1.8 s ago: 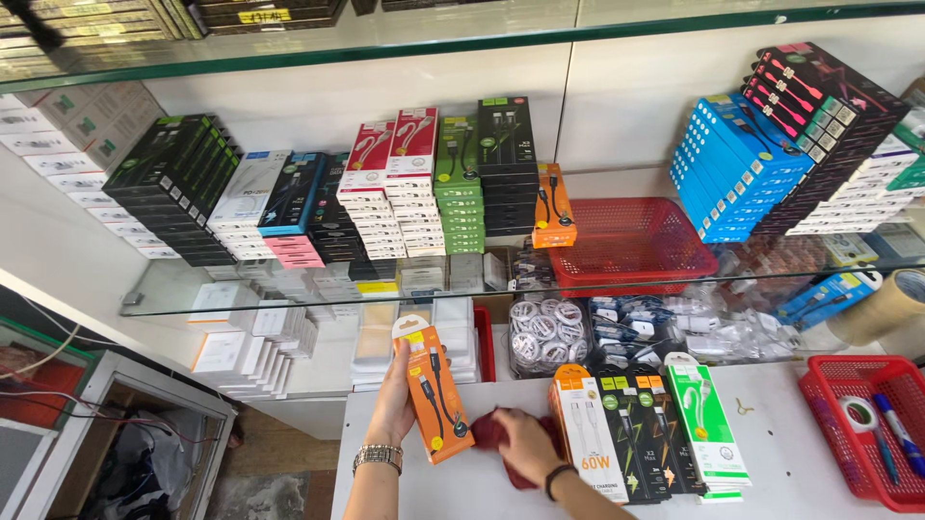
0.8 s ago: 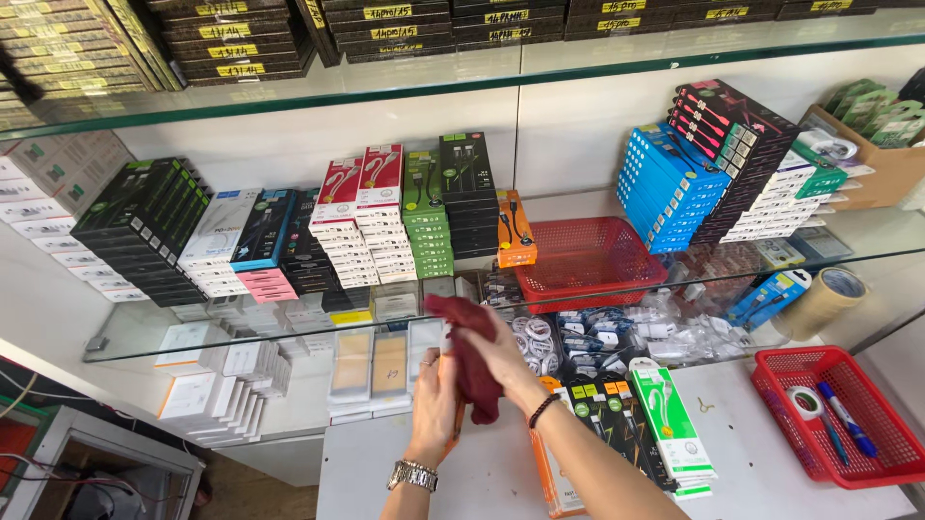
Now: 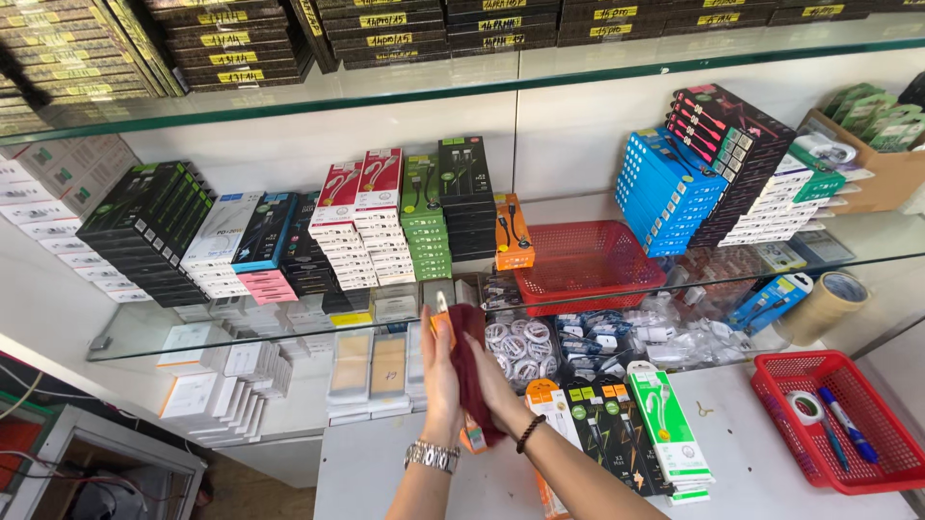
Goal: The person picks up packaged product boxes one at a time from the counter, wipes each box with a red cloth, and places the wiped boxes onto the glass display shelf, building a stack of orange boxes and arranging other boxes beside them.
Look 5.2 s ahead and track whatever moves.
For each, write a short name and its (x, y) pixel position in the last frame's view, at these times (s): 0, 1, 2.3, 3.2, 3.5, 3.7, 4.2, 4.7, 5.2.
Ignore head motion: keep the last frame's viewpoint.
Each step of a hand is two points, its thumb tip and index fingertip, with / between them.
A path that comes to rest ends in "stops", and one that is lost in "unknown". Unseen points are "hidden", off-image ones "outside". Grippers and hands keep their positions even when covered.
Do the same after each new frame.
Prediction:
dark red cloth: (471, 370) (495, 449) (495, 449) (428, 379) (462, 351) (441, 389) (469, 414) (474, 365) (454, 397)
orange cable box: (454, 364) (480, 332) (506, 214) stops
white and orange 60W cable box: (554, 433) (554, 433) (546, 464) (411, 406) (449, 404) (402, 379) (414, 384) (463, 402) (410, 347)
left hand: (433, 322)/(422, 308) (473, 300)/(418, 289) (547, 434)/(516, 404) (419, 401)/(422, 374) (437, 366)/(441, 356) (378, 346)/(390, 335) (370, 342)/(390, 329) (449, 356)/(450, 336) (414, 347)/(390, 338)
right hand: (468, 354)/(453, 348) (508, 369)/(510, 329) (569, 306)/(563, 291) (427, 377)/(439, 341) (452, 324)/(463, 301) (434, 407)/(441, 361) (451, 413)/(457, 362) (463, 321)/(459, 306) (438, 382)/(451, 339)

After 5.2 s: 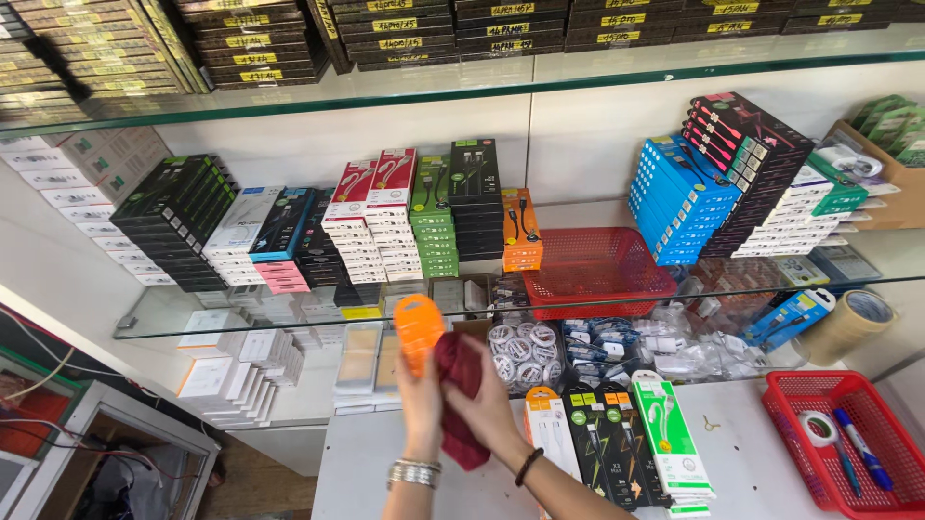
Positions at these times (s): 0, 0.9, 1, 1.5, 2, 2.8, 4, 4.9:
dark red cloth: (460, 397) (502, 432) (502, 432) (502, 432) (502, 432) (463, 465) (495, 335) (491, 455)
white and orange 60W cable box: (421, 347) (550, 236) (527, 224) (520, 228) (519, 214) stops
white and orange 60W cable box: (551, 441) (551, 441) (551, 441) (551, 441) (549, 467) (393, 402) (448, 397) (460, 343)
left hand: (426, 347)/(402, 337) (504, 306)/(497, 292) (511, 302)/(500, 283) (521, 299)/(504, 276) (548, 422)/(512, 424) (361, 374)/(369, 360) (441, 352)/(449, 341) (426, 308)/(429, 304)
right hand: (447, 383)/(462, 341) (557, 269)/(567, 244) (544, 250)/(558, 229) (532, 268)/(530, 238) (557, 294)/(562, 270) (472, 462)/(465, 429) (505, 313)/(498, 302) (493, 393)/(490, 349)

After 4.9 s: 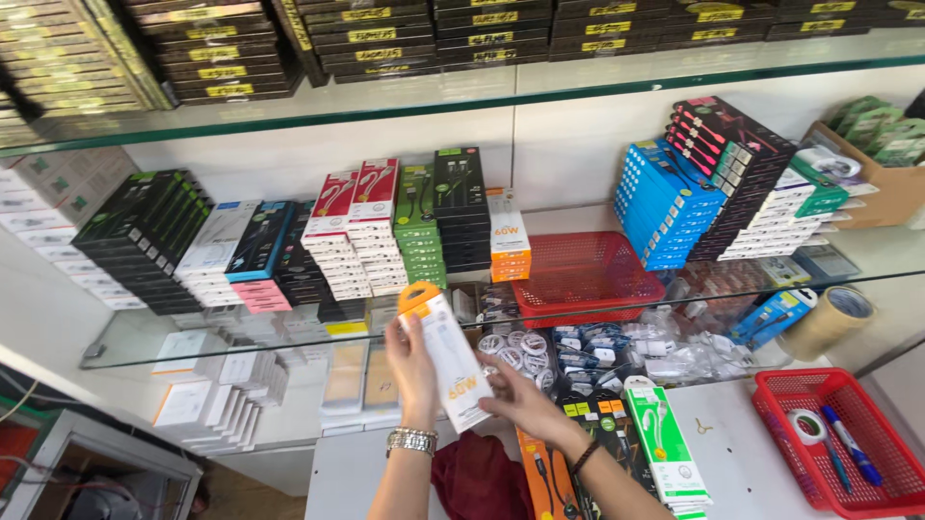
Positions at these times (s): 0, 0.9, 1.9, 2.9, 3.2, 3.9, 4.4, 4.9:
dark red cloth: (478, 477) (478, 477) (478, 477) (471, 392) (432, 363) (448, 368) (470, 482) (484, 461)
white and orange 60W cable box: (449, 358) (506, 224) (502, 214) stops
orange cable box: (546, 475) (546, 475) (433, 429) (410, 398) (440, 426) (431, 395) (399, 385) (527, 238)
left hand: (413, 320)/(416, 315) (507, 294)/(486, 271) (402, 394)/(412, 385) (396, 365)/(397, 354) (444, 384)/(445, 360) (429, 351)/(407, 332) (372, 341)/(355, 330) (492, 288)/(474, 259)
right hand: (484, 405)/(480, 359) (514, 268)/(513, 234) (477, 470)/(476, 427) (486, 391)/(485, 357) (444, 335)/(455, 313) (451, 339)/(437, 348) (467, 454)/(471, 415) (533, 273)/(545, 243)

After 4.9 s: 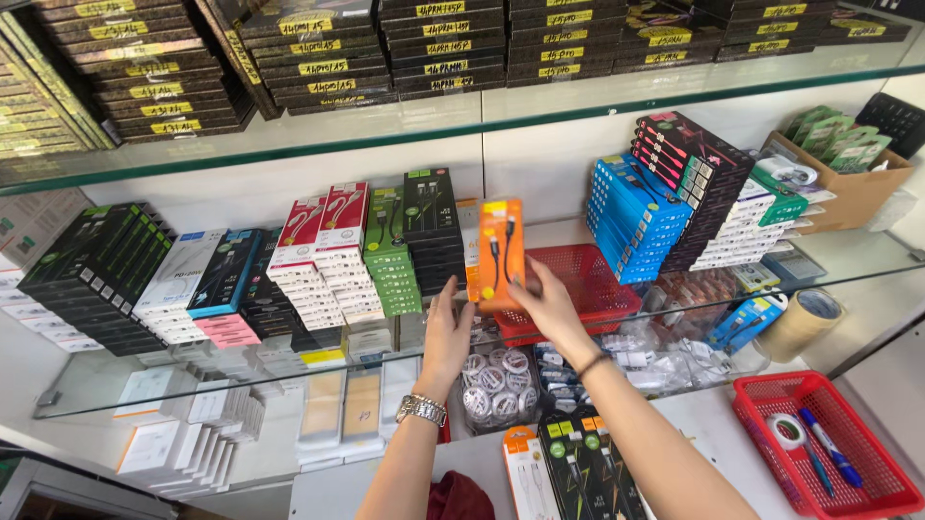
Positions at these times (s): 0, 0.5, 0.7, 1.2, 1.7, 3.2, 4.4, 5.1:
dark red cloth: (460, 498) (460, 498) (460, 498) (460, 498) outside (438, 382) (450, 485) (450, 485)
orange cable box: (500, 256) (474, 232) (469, 223) (469, 223) (469, 223) (469, 223) (469, 223) hidden
white and orange 60W cable box: (529, 474) (529, 474) (529, 474) (524, 500) (385, 452) (414, 433) (501, 260) (475, 227)
left hand: (470, 305)/(451, 277) (479, 309)/(458, 263) (476, 321)/(471, 326) (523, 463)/(494, 448) (352, 422)/(363, 407) (414, 385)/(404, 365) (456, 295)/(435, 269) (477, 308)/(463, 284)
right hand: (510, 289)/(521, 258) (493, 279)/(488, 242) (502, 279)/(512, 245) (528, 328)/(527, 311) outside/(427, 481) (463, 341)/(441, 346) (514, 300)/(526, 264) (486, 273)/(491, 228)

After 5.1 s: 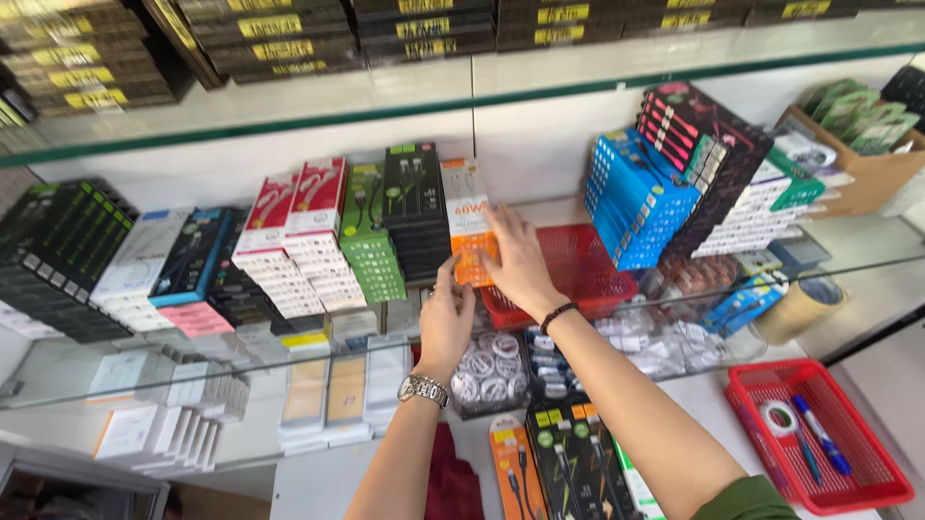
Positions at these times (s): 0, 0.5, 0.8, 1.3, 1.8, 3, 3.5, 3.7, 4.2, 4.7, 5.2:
dark red cloth: (454, 480) (454, 480) (454, 480) (419, 477) (411, 481) (427, 430) (431, 500) stops
orange cable box: (516, 469) (515, 483) (477, 457) (361, 437) (366, 396) (416, 397) (411, 378) (461, 301) (467, 194) (460, 177) (460, 177)
left hand: (470, 286)/(455, 261) (513, 434)/(484, 433) (478, 414)/(458, 412) (319, 402)/(358, 387) (330, 366)/(366, 348) (403, 349)/(387, 333) (395, 334)/(363, 313) (430, 293)/(400, 264) (462, 269)/(450, 222) (482, 346)/(475, 355) (513, 437)/(470, 422)
right hand: (479, 250)/(485, 202) (507, 342)/(502, 332) (502, 381)/(502, 364) (446, 466)/(439, 440) (452, 454)/(445, 423) (432, 386)/(425, 374) (452, 404)/(448, 376) (494, 339)/(498, 295) (484, 241)/(487, 205) (517, 259)/(523, 241) (536, 331)/(532, 320)

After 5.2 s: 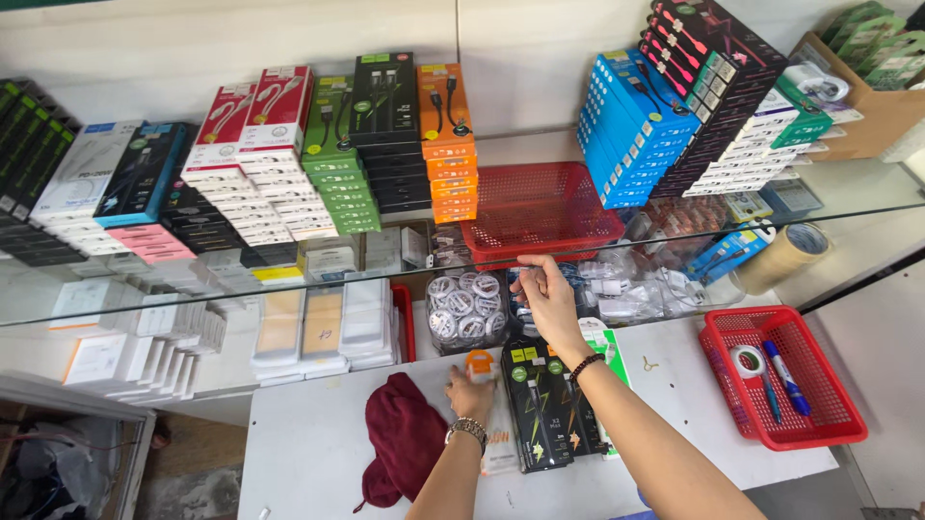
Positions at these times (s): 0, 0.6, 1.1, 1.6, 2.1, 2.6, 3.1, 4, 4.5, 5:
dark red cloth: (400, 438) (403, 432) (357, 329) (402, 292) (444, 288) (411, 298) (424, 342) (455, 395) stops
white and orange 60W cable box: (490, 413) (312, 370) (360, 336) (412, 357) (404, 349) (426, 363) (373, 317) (404, 311) (491, 108) (443, 96)
left hand: (495, 377)/(454, 362) (296, 352)/(300, 336) (349, 315)/(377, 296) (430, 317)/(420, 284) (406, 309)/(391, 282) (413, 303)/(426, 284) (351, 271)/(352, 269) (372, 281)/(391, 279) (417, 162)/(396, 130) (422, 149)/(408, 119)
right hand: (523, 274)/(519, 263) (412, 469)/(402, 424) (383, 342)/(375, 306) (414, 283)/(423, 250) (443, 266)/(444, 253) (427, 275)/(435, 250) (410, 328)/(416, 300) (458, 311)/(443, 303) (513, 136)/(519, 112) (459, 162)/(472, 118)

